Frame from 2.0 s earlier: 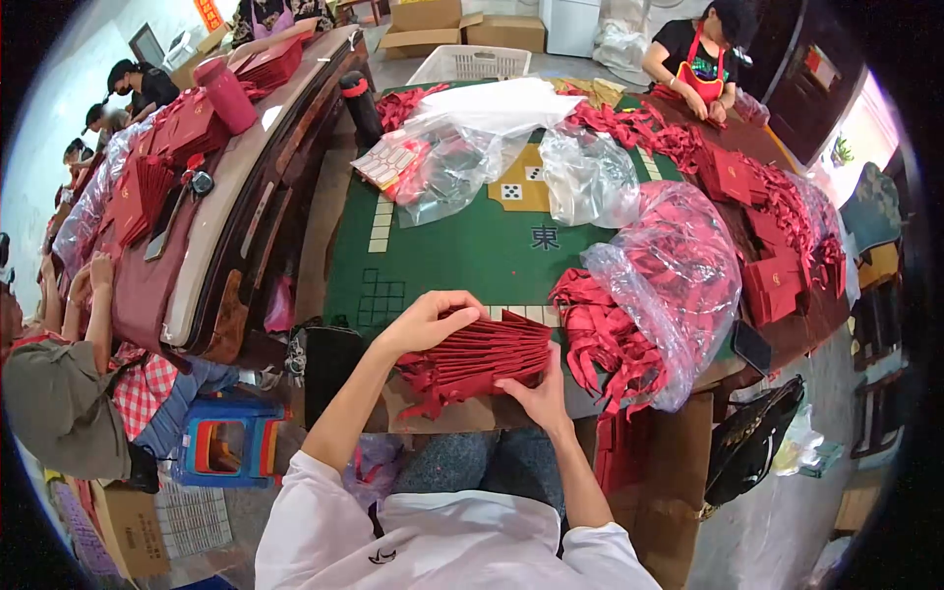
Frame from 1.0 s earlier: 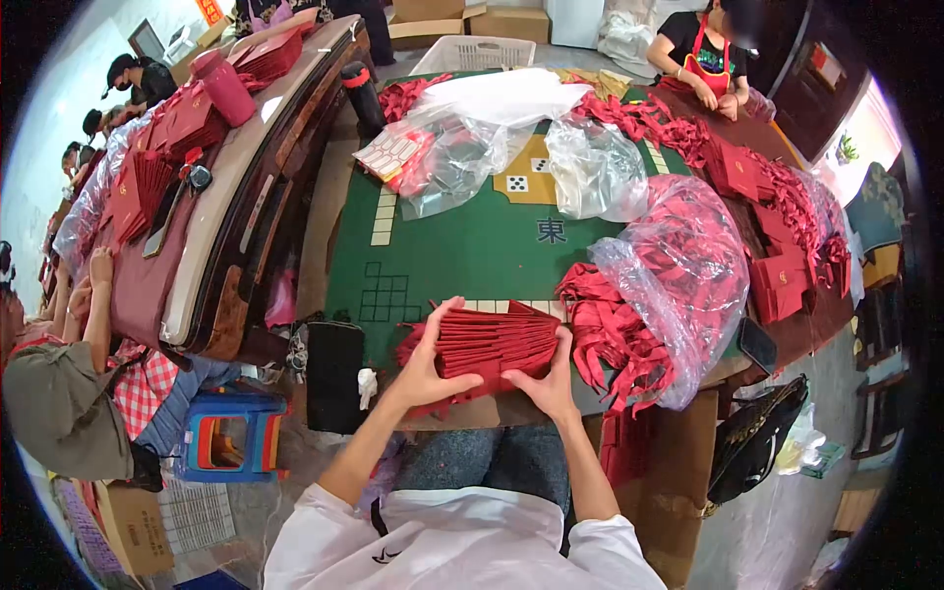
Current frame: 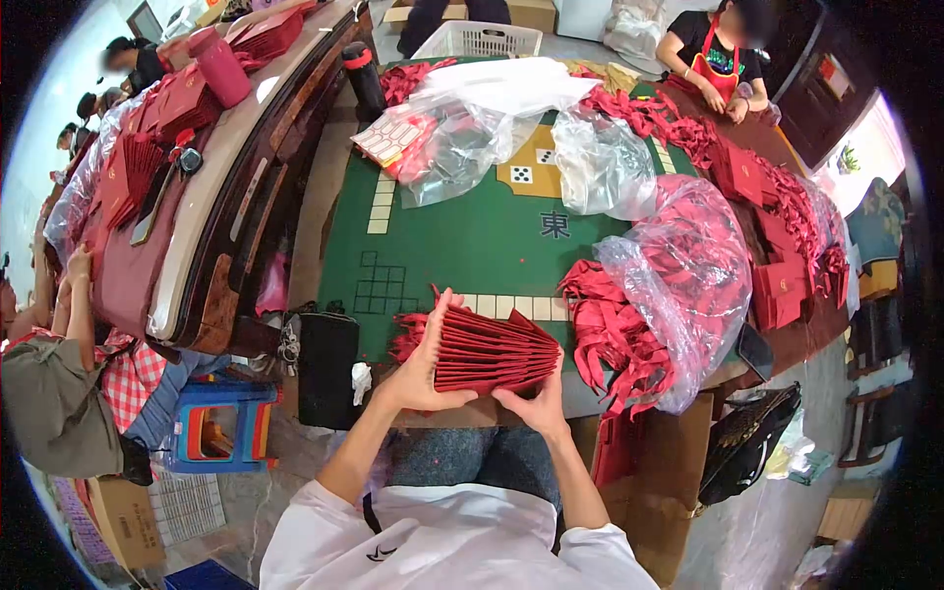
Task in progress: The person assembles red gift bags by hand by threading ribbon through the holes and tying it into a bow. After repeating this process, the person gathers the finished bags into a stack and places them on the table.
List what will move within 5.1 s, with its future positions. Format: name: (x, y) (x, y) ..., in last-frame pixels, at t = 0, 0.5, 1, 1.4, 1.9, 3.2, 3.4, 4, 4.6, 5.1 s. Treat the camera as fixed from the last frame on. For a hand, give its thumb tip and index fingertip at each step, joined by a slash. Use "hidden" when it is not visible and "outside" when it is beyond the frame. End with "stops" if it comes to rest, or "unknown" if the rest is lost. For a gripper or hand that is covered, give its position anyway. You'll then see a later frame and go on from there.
stack of red gift bags: (494, 354) (498, 359) (502, 357) (499, 365) (498, 365) (503, 363) (505, 350) (525, 326) (494, 373) (496, 404)
left hand: (478, 395)/(448, 292) (482, 393)/(456, 307) (480, 377)/(460, 329) (483, 389)/(462, 336) (483, 389)/(462, 335) (483, 386)/(465, 334) (484, 369)/(469, 323) (467, 349)/(430, 313) (470, 361)/(460, 336) (493, 394)/(472, 343)
right hand: (491, 389)/(535, 335) (499, 380)/(533, 348) (503, 377)/(534, 345) (529, 394)/(565, 370) (541, 397)/(561, 377) (524, 392)/(545, 344) (525, 379)/(540, 345) (536, 349)/(556, 329) (531, 418)/(531, 386) (524, 376)/(536, 354)

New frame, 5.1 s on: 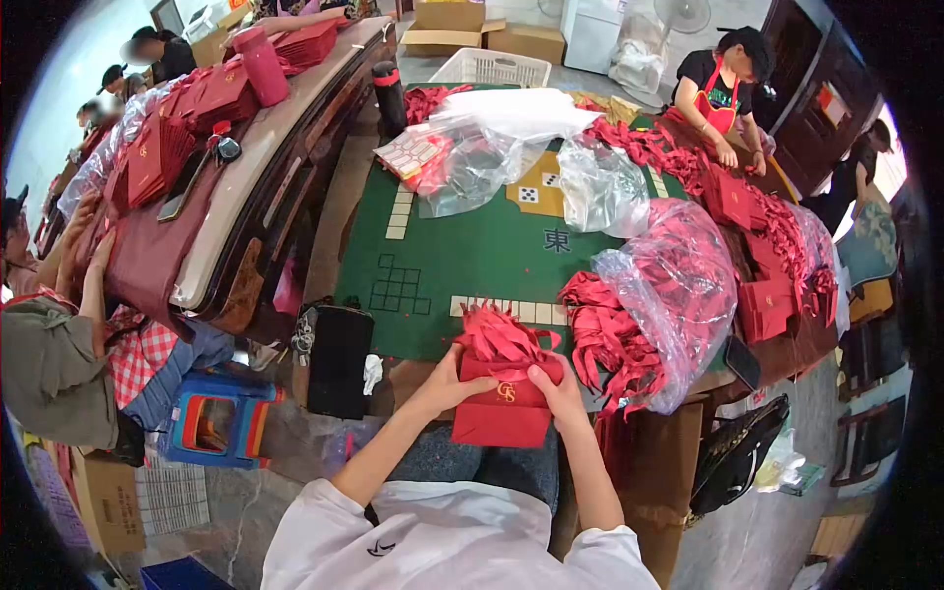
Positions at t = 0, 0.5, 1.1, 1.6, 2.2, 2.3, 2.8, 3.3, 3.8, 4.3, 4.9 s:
stack of red gift bags: (501, 395) (511, 395) (496, 363) (450, 342) (479, 352) (479, 355) (481, 351) (471, 361) (464, 364) (496, 350) (484, 344)
left hand: (500, 383)/(480, 339) (491, 386)/(487, 360) (481, 365)/(469, 328) (428, 349)/(454, 331) (435, 359)/(466, 345) (444, 361)/(470, 344) (446, 364)/(469, 351) (437, 358)/(464, 347) (437, 353)/(464, 345) (457, 357)/(468, 331) (465, 345)/(469, 324)
right hand: (528, 369)/(538, 353) (534, 363)/(547, 361) (524, 387)/(532, 366) (495, 420)/(522, 361) (502, 418)/(509, 381) (501, 419)/(510, 380) (476, 412)/(520, 373) (498, 420)/(512, 378) (520, 406)/(513, 380) (544, 389)/(540, 372) (594, 384)/(598, 360)

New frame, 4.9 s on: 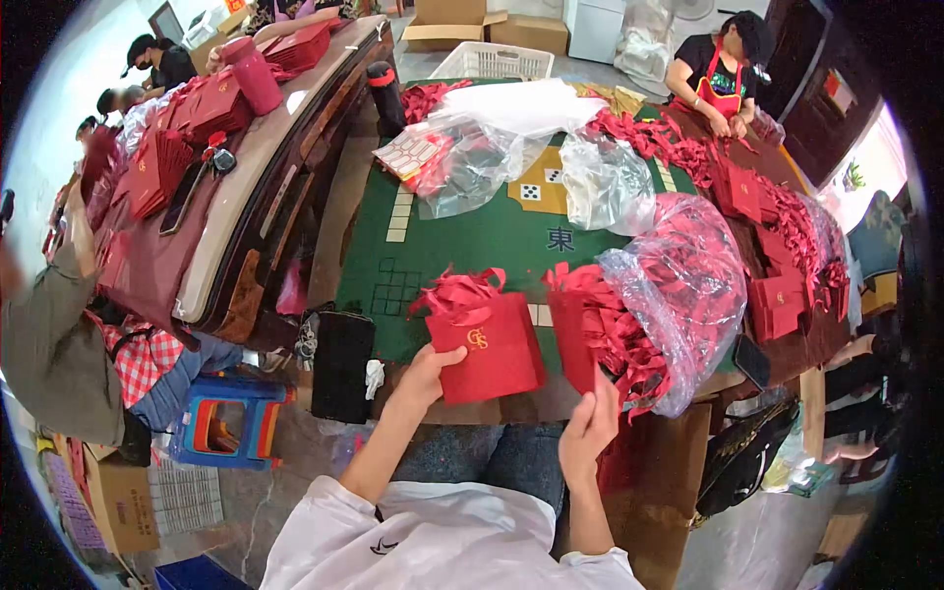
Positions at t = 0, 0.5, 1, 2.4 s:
stack of red gift bags: (484, 348) (464, 346) (497, 345) (510, 298)
small bunch of red gift bags: (578, 336) (516, 351) hidden hidden
left hand: (464, 350)/(469, 328) (480, 351)/(468, 329) (450, 329)/(469, 321) (487, 287)/(496, 287)
right hand: (592, 393)/(597, 367) (482, 404)/(491, 378) (474, 404)/(479, 380) (521, 344)/(515, 311)

